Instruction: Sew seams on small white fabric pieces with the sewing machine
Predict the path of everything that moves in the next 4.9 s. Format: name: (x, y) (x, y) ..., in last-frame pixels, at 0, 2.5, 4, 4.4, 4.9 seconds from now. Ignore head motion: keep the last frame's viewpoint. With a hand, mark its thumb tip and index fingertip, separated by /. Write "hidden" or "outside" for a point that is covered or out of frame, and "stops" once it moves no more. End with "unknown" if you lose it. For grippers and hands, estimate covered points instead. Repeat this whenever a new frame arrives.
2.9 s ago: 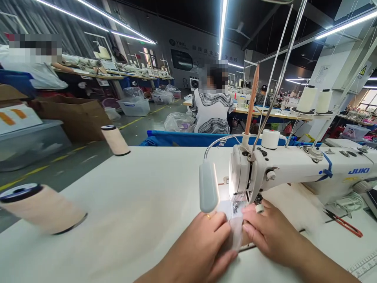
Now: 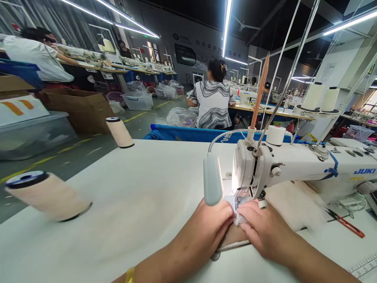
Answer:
sheer white fabric piece: (237, 214) (220, 232) (233, 235) stops
left hand: (228, 213)/(228, 230) (203, 219)/(205, 217) (219, 228)/(235, 214) (217, 225)/(231, 224) (218, 224)/(230, 228)
right hand: (247, 225)/(239, 223) (231, 240)/(228, 247) (239, 231)/(239, 241) (239, 231)/(239, 241) (237, 235)/(234, 225)

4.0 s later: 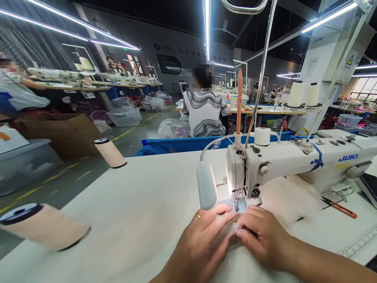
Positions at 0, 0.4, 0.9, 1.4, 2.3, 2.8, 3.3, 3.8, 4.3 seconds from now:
sheer white fabric piece: (235, 234) (234, 234) (235, 235) (249, 275) (243, 236) (244, 229) (245, 227) (243, 226) (242, 224)
left hand: (221, 230)/(235, 215) (219, 228)/(232, 225) (219, 227)/(232, 228) outside (233, 229)/(240, 233) (233, 235)/(243, 220) (234, 233)/(242, 221) (232, 228)/(240, 228) (232, 228)/(241, 235)
right hand: (240, 230)/(241, 239) (240, 230)/(241, 239) (239, 234)/(234, 225) (251, 277)/(255, 276) (245, 229)/(245, 234) (249, 219)/(244, 223) (249, 216)/(242, 218) (249, 221)/(244, 225) (249, 233)/(252, 240)

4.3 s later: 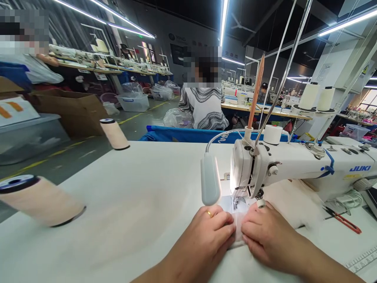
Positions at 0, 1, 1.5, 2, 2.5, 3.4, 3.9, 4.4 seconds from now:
sheer white fabric piece: (239, 225) (238, 219) (236, 212) (235, 210) (232, 211) (234, 218) stops
left hand: (229, 228)/(237, 236) (227, 222)/(237, 227) (227, 214)/(234, 219) (227, 215)/(232, 206) (226, 242)/(223, 244) (229, 229)/(227, 228) (230, 229)/(235, 233) (223, 233)/(231, 242)
right hand: (246, 235)/(248, 243) (248, 226)/(246, 233) (248, 218)/(243, 219) (250, 214)/(243, 214) (249, 220)/(247, 227) (244, 227)/(243, 234) (246, 231)/(242, 234) (248, 227)/(242, 231)

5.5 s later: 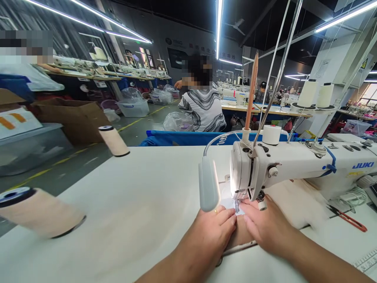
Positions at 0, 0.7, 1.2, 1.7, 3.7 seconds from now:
sheer white fabric piece: (236, 209) (228, 214) (201, 265) (136, 245) hidden
left hand: (227, 224)/(235, 228) (211, 228)/(215, 244) outside/(190, 274) (117, 206)/(115, 224) outside
right hand: (249, 216)/(240, 213) (249, 221)/(237, 223) (220, 259)/(213, 262) (153, 221)/(169, 219) (251, 281)/outside

